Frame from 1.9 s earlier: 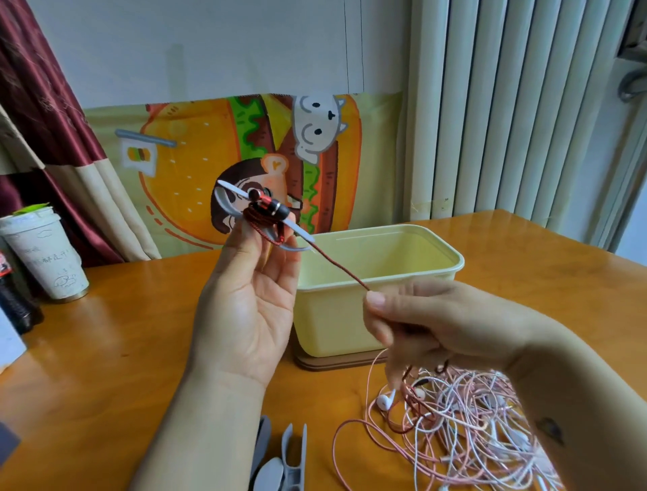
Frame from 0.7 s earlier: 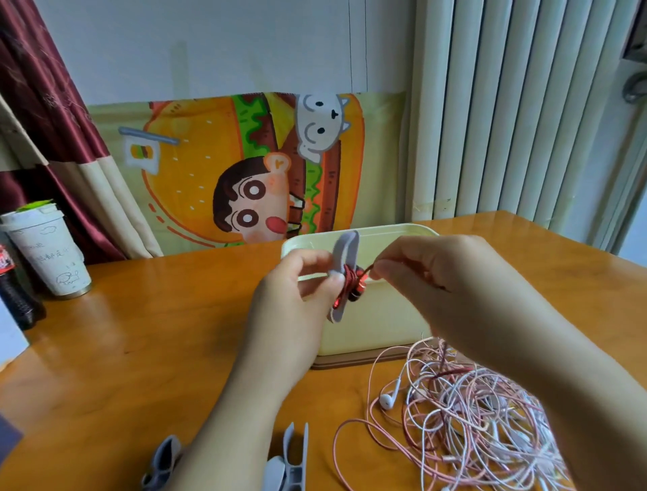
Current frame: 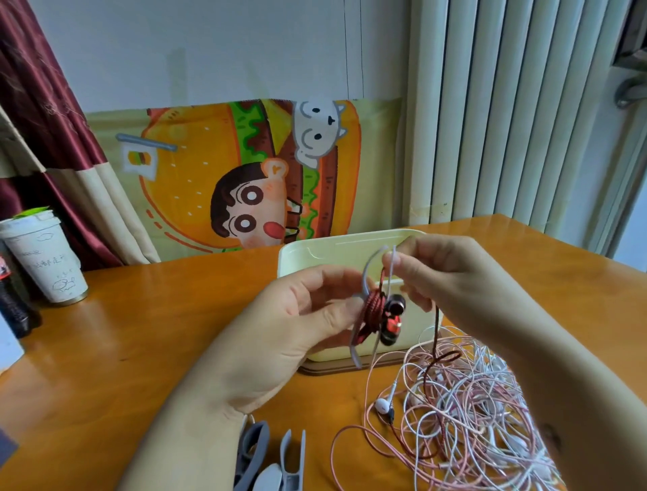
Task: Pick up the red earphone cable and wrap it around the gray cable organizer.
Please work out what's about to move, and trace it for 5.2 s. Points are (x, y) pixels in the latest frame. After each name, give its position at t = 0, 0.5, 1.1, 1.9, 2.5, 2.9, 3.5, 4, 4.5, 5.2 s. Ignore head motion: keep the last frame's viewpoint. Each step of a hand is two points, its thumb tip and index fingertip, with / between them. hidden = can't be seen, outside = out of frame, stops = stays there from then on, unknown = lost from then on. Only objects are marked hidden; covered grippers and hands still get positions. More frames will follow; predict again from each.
gray cable organizer clip: (372, 308) (293, 243) (200, 153) outside outside outside outside (383, 149) (433, 127) (372, 186)
red earphone cable: (381, 314) (298, 240) (208, 148) outside outside outside outside (406, 149) (434, 152) (387, 190)
left hand: (372, 313)/(381, 283) (281, 246)/(305, 234) (196, 155)/(207, 145) outside outside outside outside (368, 130)/(383, 104) (413, 122)/(434, 93) (357, 177)/(369, 152)
right hand: (385, 258)/(385, 283) (357, 315)/(331, 328) (381, 260)/(410, 292) (416, 243)/(424, 308) (358, 81)/(336, 105) (398, 248)/(443, 268) (375, 40)/(346, 101) (397, 27)/(415, 82) (415, 95)/(448, 159) (396, 43)/(417, 114)

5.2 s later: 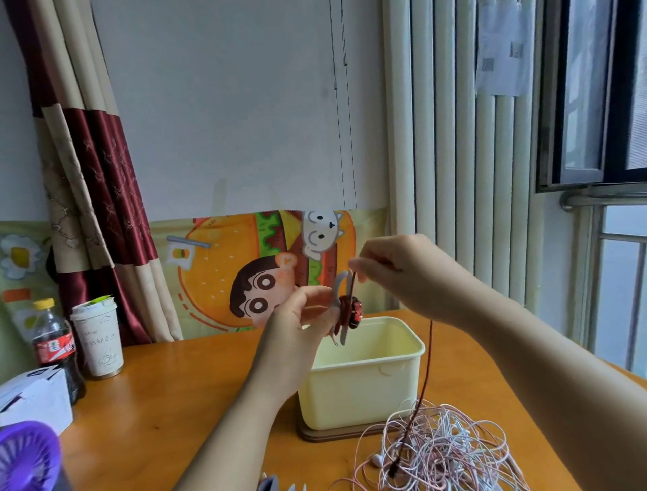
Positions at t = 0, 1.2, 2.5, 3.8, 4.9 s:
gray cable organizer clip: (344, 308) (318, 281) (360, 325) (356, 335) (323, 313)
red earphone cable: (350, 312) (322, 280) (368, 329) (362, 339) (327, 313)
left hand: (337, 302)/(342, 292) (310, 279)/(316, 264) (356, 319)/(359, 305) (351, 327)/(353, 316) (318, 311)/(321, 299)
right hand: (347, 258)/(363, 276) (343, 291)/(350, 319) (363, 275)/(376, 293) (354, 287)/(356, 295) (348, 339)/(346, 354)

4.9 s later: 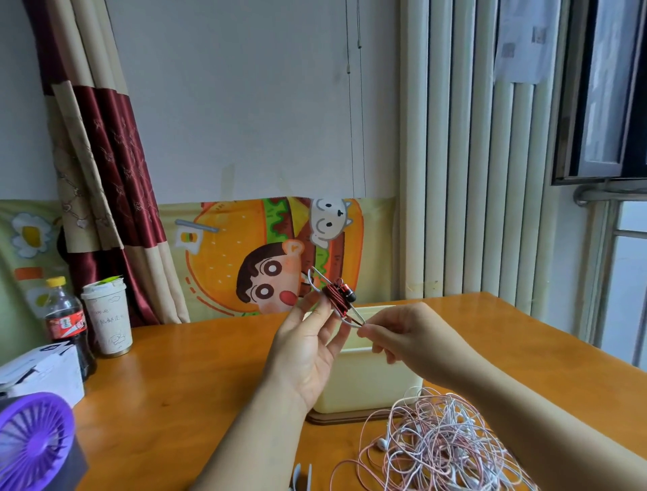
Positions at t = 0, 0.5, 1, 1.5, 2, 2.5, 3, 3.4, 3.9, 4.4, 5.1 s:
gray cable organizer clip: (334, 298) (353, 306) (362, 309) (358, 306) (354, 299) (336, 304) (350, 310) (362, 310) (363, 309) (371, 312) (370, 317)
red earphone cable: (339, 298) (361, 309) (367, 319) (360, 303) (352, 302) (342, 302) (355, 305) (371, 308) (366, 310) (370, 305) (365, 307)
left hand: (330, 295)/(332, 283) (352, 296)/(349, 286) (360, 320)/(366, 295) (365, 312)/(361, 271) (365, 304)/(354, 268) (341, 302)/(350, 291) (359, 304)/(362, 286) (373, 312)/(372, 286) (373, 300)/(375, 280) (386, 306)/(392, 289) (388, 312)/(367, 279)
right hand: (359, 324)/(356, 338) (361, 312)/(361, 314) (369, 321)/(366, 311) (366, 310)/(365, 292) (362, 303)/(354, 289) (358, 324)/(362, 314) (354, 311)/(351, 302) (374, 285)/(377, 279) (364, 291)/(364, 275) (359, 287)/(361, 291) (364, 304)/(369, 309)

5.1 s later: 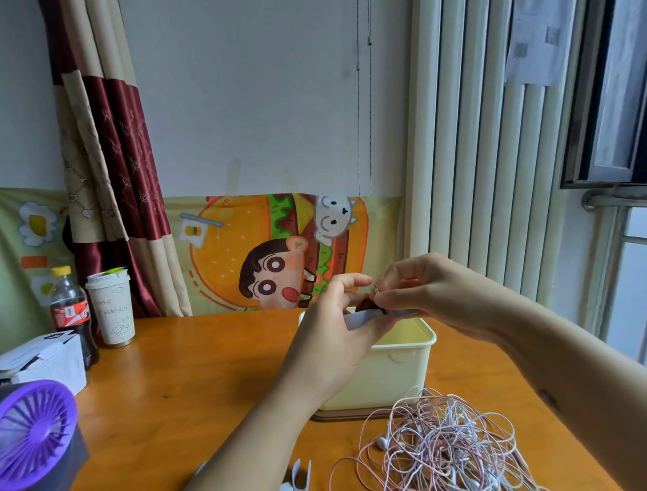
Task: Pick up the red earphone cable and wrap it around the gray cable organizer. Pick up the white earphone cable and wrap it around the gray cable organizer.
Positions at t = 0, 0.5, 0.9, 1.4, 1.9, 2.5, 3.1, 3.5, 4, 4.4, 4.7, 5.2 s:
gray cable organizer clip: (376, 315) (373, 337) (357, 316) hidden hidden hidden hidden hidden hidden hidden hidden hidden
red earphone cable: (372, 305) (370, 330) (359, 322) hidden hidden hidden hidden hidden hidden hidden hidden hidden
white earphone cable: hidden hidden hidden hidden outside outside (405, 444) (408, 390) (412, 318) (382, 258) (358, 256) (374, 237)
tangle of pink and white earphones: (445, 444) (445, 444) (445, 444) (445, 444) (445, 444) (445, 444) (445, 444) (445, 444) (457, 456) (455, 399) (456, 388) (443, 463)
left hand: (395, 310)/(374, 277) (387, 336)/(369, 292) (350, 326)/(350, 303) (332, 355)/(335, 333) (354, 391)/(354, 359) (407, 427)/(411, 416) outside (405, 486)/(397, 475) (398, 301)/(414, 320) (362, 244)/(375, 257) (309, 241)/(317, 251) (350, 238)/(364, 246)
right hand: (370, 301)/(376, 307) (367, 318)/(365, 316) (374, 320)/(369, 318) (388, 322)/(382, 316) (414, 386)/(406, 380) (431, 410)/(421, 407) outside outside/(433, 484) (433, 412)/(446, 412) (485, 315)/(491, 327) (513, 308)/(516, 326) (471, 363)/(459, 328)

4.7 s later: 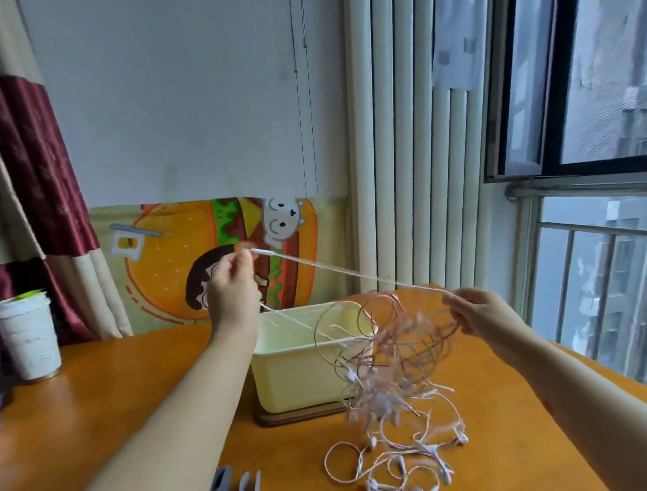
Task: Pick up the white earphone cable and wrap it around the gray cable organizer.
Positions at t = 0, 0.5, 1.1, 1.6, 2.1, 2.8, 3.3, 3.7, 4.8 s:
white earphone cable: (293, 259) (304, 239) (284, 189) (294, 234) (298, 239) (364, 298) (382, 224) (367, 270) (360, 278)
tangle of pink and white earphones: (392, 377) (384, 450) (361, 447) (371, 460) (366, 458) (385, 463) (384, 438) (384, 451) (381, 459)
left hand: (242, 247)/(252, 257) (282, 241)/(295, 249) (254, 185)/(267, 197) (260, 238)/(274, 247) (274, 243)/(289, 249) (358, 359)/(348, 336) (332, 333)/(341, 335) (366, 353)/(367, 345) (376, 346)/(361, 362)
right hand: (440, 295)/(442, 312) (405, 351)/(395, 320) (416, 316)/(414, 333) (435, 177)/(414, 200) (389, 225)/(374, 256) (361, 268)/(353, 295) (391, 197)/(379, 223) (368, 243)/(364, 273) (362, 249)/(358, 277)

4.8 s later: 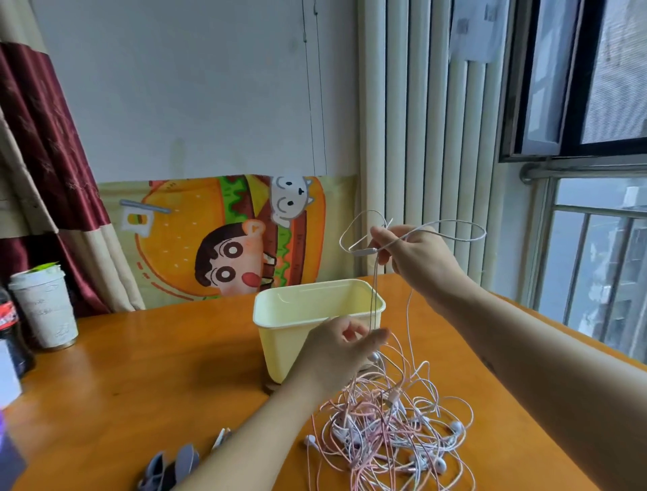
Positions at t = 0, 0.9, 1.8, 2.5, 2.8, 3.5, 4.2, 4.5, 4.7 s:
white earphone cable: (370, 251) (379, 226) (369, 260) (383, 228) (374, 251) (281, 279) (282, 293) (337, 347) (329, 337)
left hand: (384, 320)/(369, 336) (327, 352)/(344, 342) (370, 343)/(378, 353) (363, 339)/(376, 339) (367, 290)/(378, 294) (260, 274)/(280, 280) (252, 285)/(273, 297) (257, 390)/(266, 381) (249, 432)/(257, 423)
right hand: (372, 223)/(367, 250) (391, 211)/(383, 238) (375, 237)/(368, 269) (393, 201)/(378, 232) (372, 223)/(360, 252) (392, 381)/(389, 359) (335, 350)/(338, 360) (368, 328)/(363, 339) (350, 321)/(347, 336)

